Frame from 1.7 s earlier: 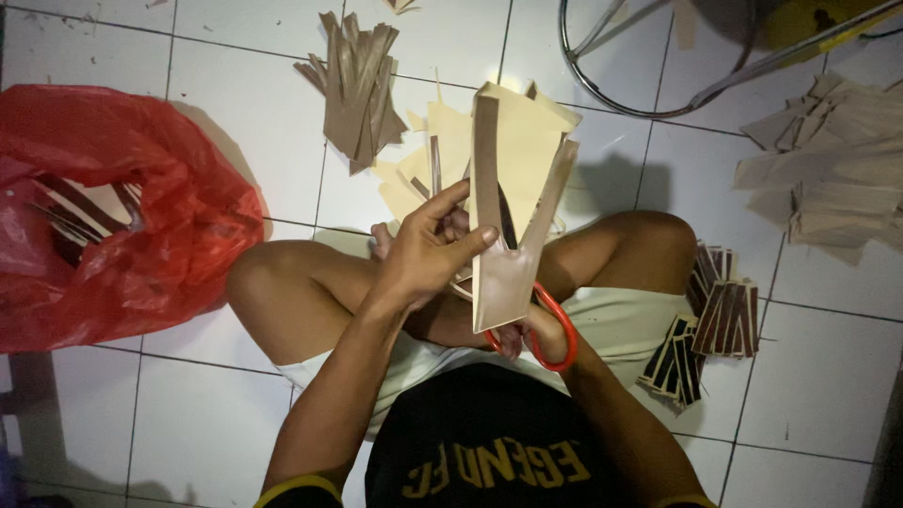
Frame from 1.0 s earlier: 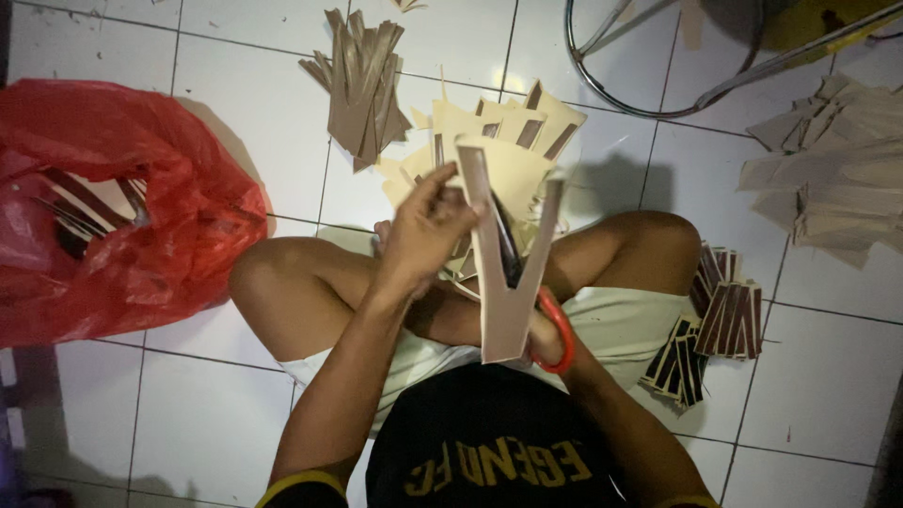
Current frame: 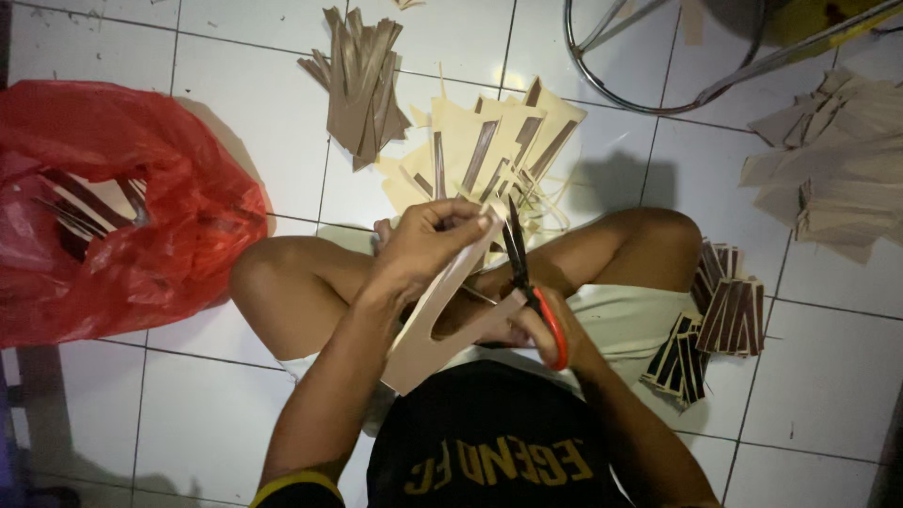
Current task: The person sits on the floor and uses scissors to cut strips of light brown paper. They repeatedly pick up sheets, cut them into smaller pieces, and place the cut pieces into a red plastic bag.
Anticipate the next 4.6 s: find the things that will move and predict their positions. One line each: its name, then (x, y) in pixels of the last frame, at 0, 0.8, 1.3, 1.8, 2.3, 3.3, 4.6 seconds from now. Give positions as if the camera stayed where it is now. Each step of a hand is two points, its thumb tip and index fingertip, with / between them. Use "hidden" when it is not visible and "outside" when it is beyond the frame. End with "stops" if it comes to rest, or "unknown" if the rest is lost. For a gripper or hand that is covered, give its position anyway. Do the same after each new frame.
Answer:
red-handled scissors: (528, 286) (530, 280) (512, 297) (514, 294) (516, 302) (520, 289) (523, 286)
brown V-shaped piece on cream backing: (430, 332) (444, 65) (413, 85) (419, 87) (426, 116) (455, 166) (475, 238)
left hand: (486, 222)/(492, 218) (395, 172)/(389, 153) (470, 218)/(467, 193) (475, 221)/(471, 192) (466, 207)/(449, 163) (473, 229)/(467, 182) (478, 214)/(467, 171)
right hand: (510, 323)/(511, 317) (518, 298)/(513, 301) (500, 312)/(505, 330) (502, 310)/(506, 330) (505, 317)/(512, 340) (510, 310)/(524, 333) (509, 301)/(498, 317)

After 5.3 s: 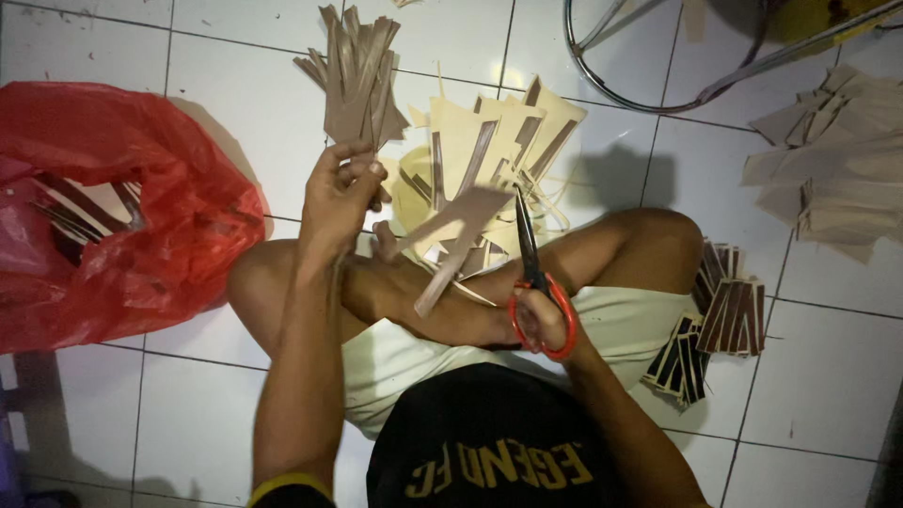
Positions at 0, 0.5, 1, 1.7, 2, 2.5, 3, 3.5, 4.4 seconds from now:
red-handled scissors: (533, 277) (535, 291) (573, 269) (560, 280) (554, 285) (558, 282) (522, 300) stops
brown V-shaped piece on cream backing: (466, 226) (498, 260) (417, 199) (358, 128) stops
brown V-shaped piece on cream backing: (459, 162) (459, 162) (459, 162) (452, 175) (459, 176) (506, 182) (442, 168) (464, 179) (469, 224)
left hand: (392, 154)/(376, 129) (528, 244)/(544, 198) (427, 154)/(429, 155) (475, 190)/(427, 162) (484, 201)/(466, 200) (466, 202)/(474, 166) (472, 198)/(455, 160) (482, 213)/(474, 188) (482, 201)/(475, 201)
right hand: (514, 283)/(525, 318) (523, 308)/(526, 332) (548, 276)/(556, 302) (537, 281)/(535, 300) (533, 286)/(529, 307) (537, 285)/(537, 306) (514, 322)/(508, 326) (518, 319)/(523, 341) (515, 316)/(528, 341)

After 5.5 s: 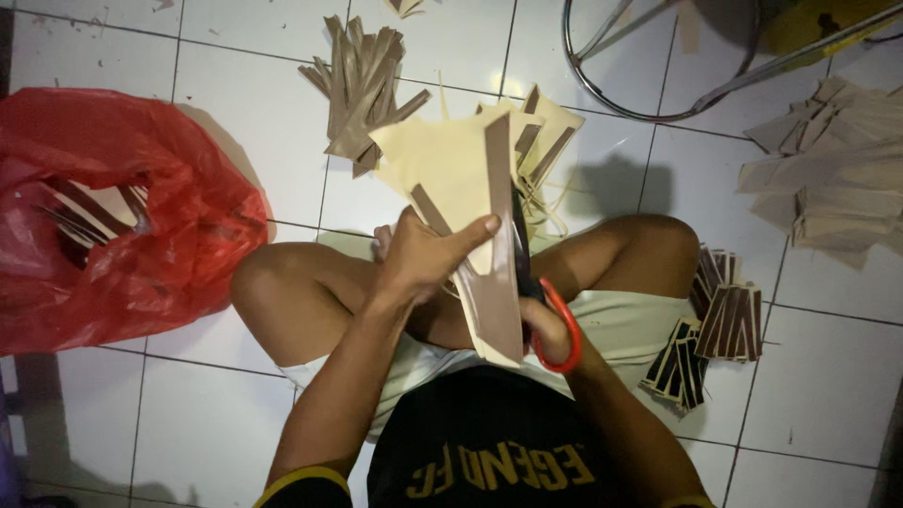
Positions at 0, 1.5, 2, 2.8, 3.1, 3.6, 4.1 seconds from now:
red-handled scissors: (529, 286) (589, 245) (519, 280) (517, 303) (518, 306) (518, 301) (513, 295)
brown V-shaped piece on cream backing: (481, 268) (407, 250) (378, 167) (443, 92) (449, 91) (465, 116) (480, 153)
left hand: (490, 221)/(483, 213) (495, 270)/(491, 239) (489, 208)/(488, 198) (476, 217)/(476, 186) (472, 222)/(476, 191) (479, 237)/(479, 189) (476, 230)/(479, 190)
right hand: (514, 301)/(499, 318) (546, 248)/(530, 247) (502, 293)/(499, 291) (506, 322)/(511, 337) (511, 331)/(519, 350) (507, 319)/(518, 336) (502, 319)/(507, 334)

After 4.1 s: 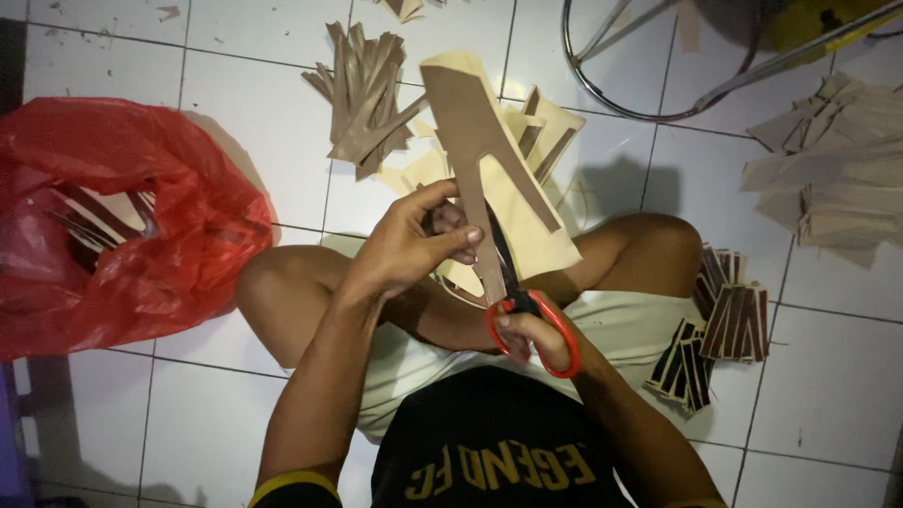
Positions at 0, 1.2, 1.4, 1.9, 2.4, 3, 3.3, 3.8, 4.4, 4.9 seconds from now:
red-handled scissors: (515, 296) (519, 306) (516, 303) (520, 298) (533, 310) stops
brown V-shaped piece on cream backing: (480, 155) (470, 202) (478, 197) (486, 199) (487, 228) (498, 233) (509, 253) (517, 266) (509, 280) (519, 292)
left hand: (477, 231)/(480, 192) (447, 206)/(440, 170) (453, 208)/(441, 177) (451, 222)/(443, 188) (465, 231)/(469, 213) (479, 222)/(478, 202) (491, 245)/(481, 195) (492, 240)/(470, 185) (472, 202)/(466, 192) (486, 217)/(480, 212)
right hand: (504, 319)/(509, 335) (511, 328)/(523, 351) (504, 322)/(511, 337) (507, 318)/(519, 335) (527, 337)/(533, 349) (518, 332)/(529, 348) (522, 324)/(515, 342) (503, 314)/(495, 323) (511, 331)/(500, 340) (514, 323)/(496, 317)

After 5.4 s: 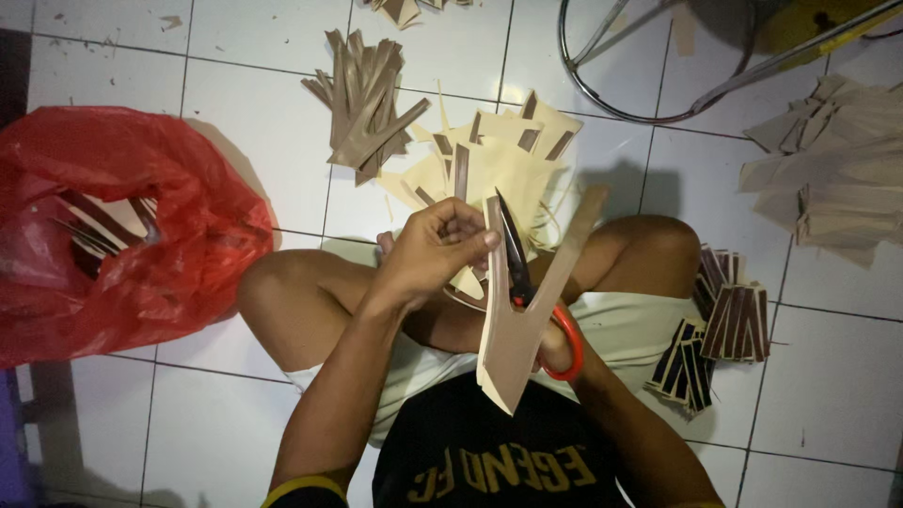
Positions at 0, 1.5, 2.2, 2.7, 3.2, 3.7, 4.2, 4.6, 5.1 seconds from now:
brown V-shaped piece on cream backing: (518, 313) (411, 140) (446, 149) (455, 180) (461, 218) (463, 222) (468, 227) (460, 220) (480, 242)
left hand: (492, 233)/(485, 229) (466, 216)/(465, 194) (486, 238)/(466, 175) (467, 237)/(459, 184) (477, 223)/(473, 201) (467, 212)/(467, 192) (476, 218)/(474, 194) (466, 209)/(464, 187) (487, 231)/(484, 198)
right hand: (516, 315)/(500, 312) (505, 316)/(507, 323) (512, 314)/(519, 336) (514, 322)/(527, 345) (511, 328)/(506, 339) (515, 338)/(514, 357) (508, 318)/(515, 341) (515, 326)/(505, 328) (512, 301)/(509, 321)

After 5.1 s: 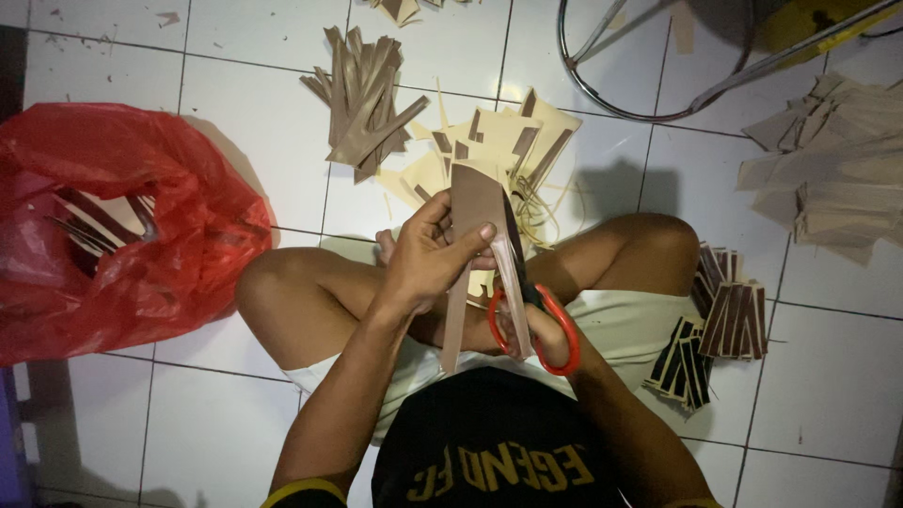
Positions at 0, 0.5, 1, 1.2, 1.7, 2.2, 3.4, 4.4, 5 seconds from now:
red-handled scissors: (525, 291) (516, 298) (525, 286) (526, 291) (538, 300) (539, 303) (539, 301) (561, 296) (531, 289)
brown V-shaped piece on cream backing: (480, 240) (468, 248) (471, 263) (470, 265) (378, 187) (352, 123) (352, 123) hidden hidden
brown V-shaped piece on cream backing: hidden hidden (477, 176) (477, 176) (477, 176) (477, 176) (488, 188) (442, 169) (428, 184)
left hand: (486, 229)/(484, 196) (474, 223)/(466, 191) (481, 252)/(483, 222) (475, 257)/(475, 226) (368, 167)/(369, 163) (439, 164)/(427, 152) (487, 227)/(469, 220) (455, 195)/(432, 167) (491, 205)/(484, 193)
right hand: (511, 299)/(508, 319) (505, 317)/(504, 330) (515, 306)/(509, 304) (512, 305)/(511, 308) (524, 310)/(526, 330) (521, 312)/(522, 323) (523, 313)/(524, 316) (541, 307)/(541, 316) (518, 303)/(512, 290)

